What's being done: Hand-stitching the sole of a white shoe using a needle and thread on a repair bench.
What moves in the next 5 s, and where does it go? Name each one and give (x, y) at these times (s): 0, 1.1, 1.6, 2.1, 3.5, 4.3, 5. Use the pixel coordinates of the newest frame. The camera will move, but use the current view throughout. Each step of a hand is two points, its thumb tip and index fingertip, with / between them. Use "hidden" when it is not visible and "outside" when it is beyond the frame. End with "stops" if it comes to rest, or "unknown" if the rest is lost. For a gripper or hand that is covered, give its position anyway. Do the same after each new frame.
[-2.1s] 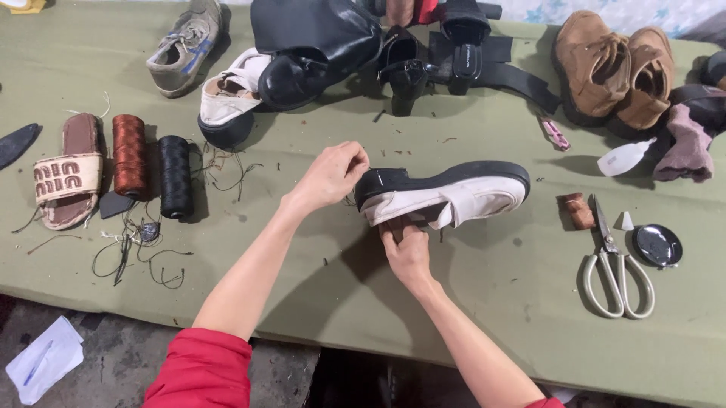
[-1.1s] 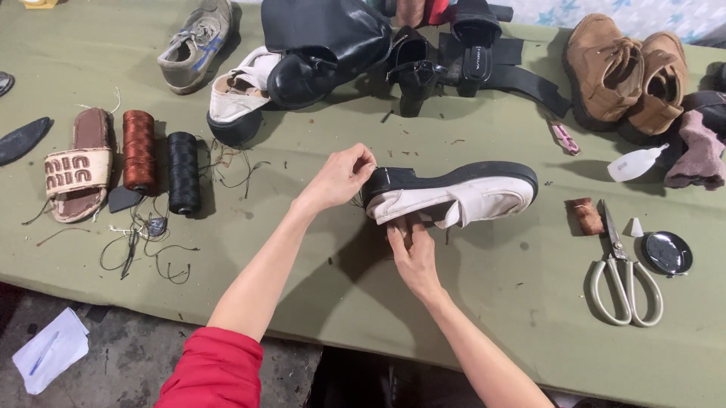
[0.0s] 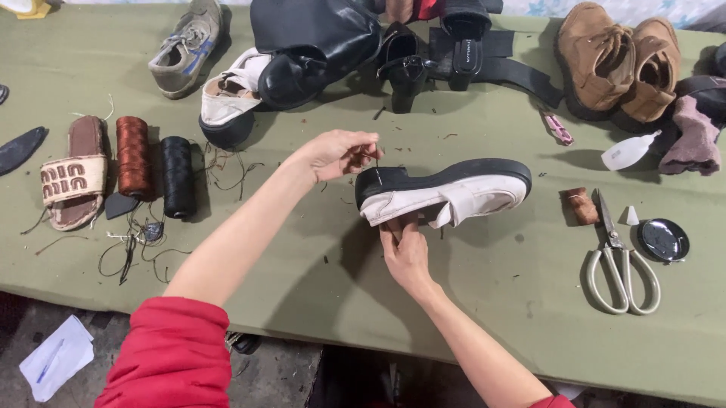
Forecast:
white loafer with black sole: (445, 193) (448, 188) (447, 185) (446, 186) (446, 179) (444, 165) (417, 117)
wooden-handled stitching awl: (396, 227) (397, 218) (394, 210) (393, 209) (403, 199) (393, 182) (394, 198)
dark stitching thread: (365, 162) hidden hidden hidden (397, 182) (388, 160) (370, 179)
left hand: (378, 140)/(375, 149) (390, 221)/(386, 152) (390, 194)/(385, 149) (392, 189)/(384, 148) (392, 168)/(384, 137) (389, 144)/(381, 113) (365, 128)/(359, 106)
right hand: (387, 232)/(397, 231) (390, 228)/(393, 228) (392, 219)/(400, 214) (397, 220)/(387, 232) (402, 216)/(415, 221) (388, 196)/(399, 201) (393, 214)/(390, 227)

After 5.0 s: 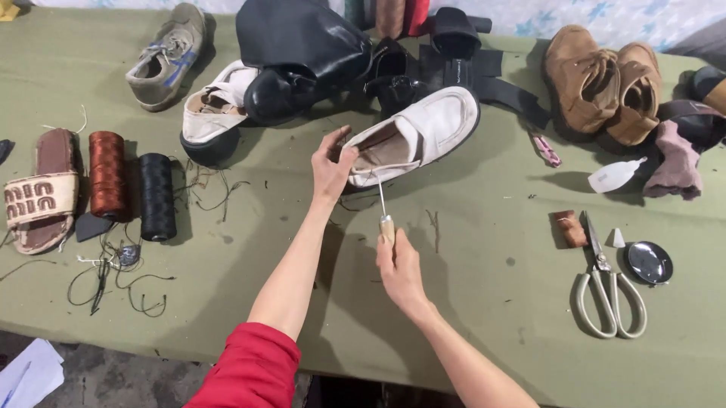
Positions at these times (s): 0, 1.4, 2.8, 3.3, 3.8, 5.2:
white loafer with black sole: (408, 138) (428, 190) (437, 192) (435, 193) stops
wooden-handled stitching awl: (386, 221) (434, 203) (429, 204) (430, 204) (432, 211) (425, 213)
dark stitching thread: (361, 202) hidden (319, 212) (311, 214) (311, 209) (346, 222)
left hand: (355, 149)/(349, 126) (271, 173)/(257, 153) (377, 201)/(377, 200) (376, 199)/(375, 197) (373, 193)/(374, 190) (354, 207)/(354, 209)
right hand: (384, 238)/(381, 251) (422, 217)/(426, 217) (414, 217)/(425, 211) (416, 216)/(428, 211) (418, 224)/(419, 227) (413, 226)/(413, 230)

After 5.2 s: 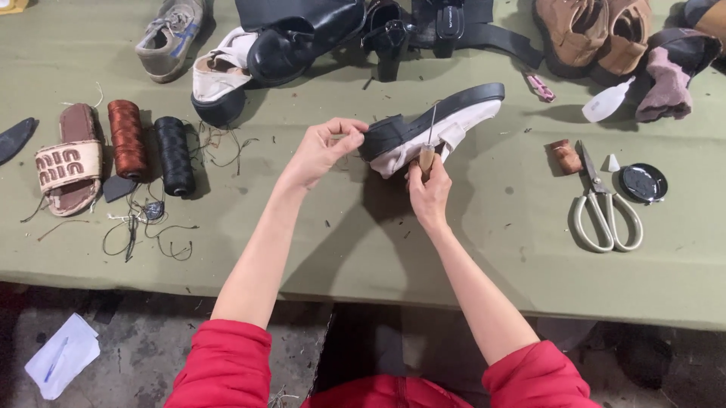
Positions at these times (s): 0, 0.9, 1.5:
dark stitching thread: (354, 153) (325, 151) hidden
left hand: (360, 137)/(360, 140) (377, 148)/(379, 141) (382, 134)/(377, 138)

